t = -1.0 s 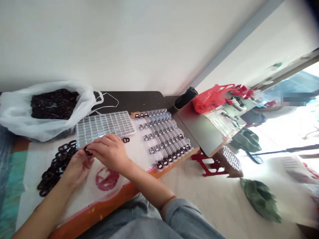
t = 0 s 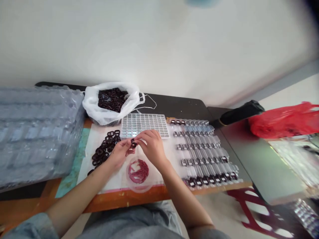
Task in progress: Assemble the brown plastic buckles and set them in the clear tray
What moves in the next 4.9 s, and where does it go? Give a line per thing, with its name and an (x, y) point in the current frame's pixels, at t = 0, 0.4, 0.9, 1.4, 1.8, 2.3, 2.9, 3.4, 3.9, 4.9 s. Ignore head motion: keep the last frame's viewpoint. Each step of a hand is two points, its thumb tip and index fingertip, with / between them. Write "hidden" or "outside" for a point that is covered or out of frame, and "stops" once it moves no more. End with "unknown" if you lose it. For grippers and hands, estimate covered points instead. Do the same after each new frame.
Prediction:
brown plastic buckle: (133, 143) (132, 141) (131, 139) (129, 135) (125, 133) (127, 135) (131, 138) (132, 143) stops
left hand: (132, 140)/(135, 142) (131, 139)/(133, 137) (130, 134)/(129, 139) (125, 129)/(127, 133) (118, 127)/(126, 129) (127, 133)/(126, 132) (129, 138)/(131, 135) (129, 142)/(135, 140) stops
right hand: (135, 139)/(135, 140) (134, 137)/(134, 139) (132, 137)/(130, 138) (132, 146)/(128, 137) (135, 172)/(135, 172) (135, 174)/(135, 172) (138, 172)/(138, 173) (139, 144)/(138, 145) (138, 144)/(137, 144) (141, 147)/(135, 144)

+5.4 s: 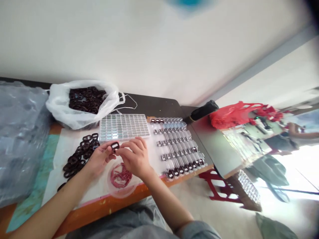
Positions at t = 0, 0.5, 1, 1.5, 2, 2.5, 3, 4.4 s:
brown plastic buckle: (115, 147) (171, 123) (167, 121) stops
brown plastic buckle: hidden hidden hidden hidden hidden hidden (94, 153) (102, 140)
left hand: (112, 147)/(117, 142) (103, 138)/(113, 141) (105, 140)/(112, 141) (104, 140)/(110, 140) (94, 137)/(100, 139) (69, 131)/(76, 137) (80, 134)/(85, 138) (96, 140)/(106, 136)
right hand: (121, 151)/(117, 153) (171, 124)/(169, 125) (169, 122)/(168, 122) (171, 124)/(167, 123) (145, 157)/(139, 156) (102, 164)/(104, 160) (100, 159)/(100, 160) (115, 117)/(114, 117)

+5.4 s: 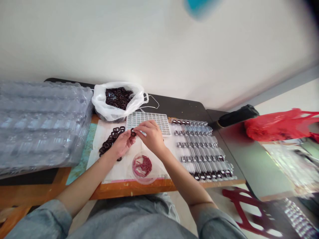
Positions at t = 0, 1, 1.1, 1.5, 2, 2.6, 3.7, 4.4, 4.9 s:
brown plastic buckle: (133, 133) (133, 131) (134, 131) (135, 132) (139, 139) stops
left hand: (131, 130)/(133, 133) (133, 127)/(134, 129) (133, 129)/(134, 130) (132, 133)/(136, 130) (134, 139)/(140, 134) (136, 139)/(140, 134) (137, 139)/(140, 134) (140, 140)/(142, 135) (139, 140)/(142, 135)
right hand: (135, 129)/(133, 130) (143, 164)/(141, 166) (145, 163)/(142, 166) (143, 159)/(140, 161) (142, 135)/(141, 135) (140, 137)/(139, 137) (146, 138)/(140, 134) (143, 138)/(140, 139) (143, 138)/(140, 140)

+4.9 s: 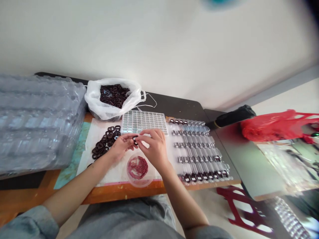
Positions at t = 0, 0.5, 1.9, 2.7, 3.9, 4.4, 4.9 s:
brown plastic buckle: (136, 140) (136, 139) (192, 125) (191, 122) stops
left hand: (134, 140)/(137, 135) (134, 140)/(137, 135) (132, 132)/(139, 134) (119, 125)/(123, 124) (121, 127)/(126, 125) (113, 122)/(114, 122) (117, 149)/(121, 144)
right hand: (138, 139)/(136, 140) (144, 143)/(136, 139) (192, 127)/(188, 129) (195, 124)/(192, 124) (196, 125)/(191, 122) (190, 131)/(184, 127) (155, 166)/(149, 166)

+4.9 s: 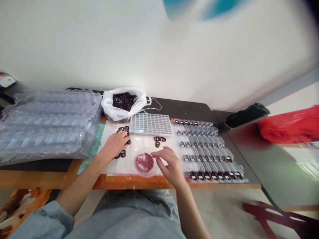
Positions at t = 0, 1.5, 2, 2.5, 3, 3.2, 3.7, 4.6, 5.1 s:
brown plastic buckle: hidden hidden (134, 136) (133, 132) (132, 129) (129, 128) (137, 133) stops
left hand: (126, 145)/(129, 141) (132, 144)/(134, 142) (134, 134)/(137, 133) (132, 130)/(133, 129) (132, 130)/(130, 127) (131, 130)/(129, 126) (136, 136)/(135, 131) (134, 133)/(136, 131) (134, 132)/(136, 133)
right hand: (157, 156)/(152, 156) (172, 174)/(164, 176) (146, 144)/(143, 146) (140, 116)/(139, 117) (139, 114)/(138, 114) (136, 118)/(136, 120) (138, 130)/(138, 131) (139, 131)/(137, 131) (139, 131)/(135, 133)

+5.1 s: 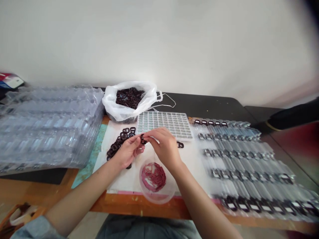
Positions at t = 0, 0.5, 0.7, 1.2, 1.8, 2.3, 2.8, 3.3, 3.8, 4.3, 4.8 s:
brown plastic buckle: (143, 139) (142, 137) (139, 135) (135, 133) (136, 133) (137, 135) (143, 144) (146, 148) stops
left hand: (141, 137)/(144, 137) (139, 136)/(141, 134) (137, 136)/(139, 132) (134, 134)/(135, 130) (136, 132)/(136, 130) (135, 135)/(138, 133) (139, 144)/(145, 137) (139, 148)/(148, 141) stops
right hand: (147, 135)/(142, 138) (149, 136)/(139, 136) (150, 138)/(137, 134) (151, 141)/(134, 133) (150, 175)/(145, 175) (148, 174)/(146, 178) (147, 161)/(146, 162) (153, 148)/(152, 147) (152, 148)/(151, 148) (150, 148)/(148, 148) (150, 148)/(147, 149)

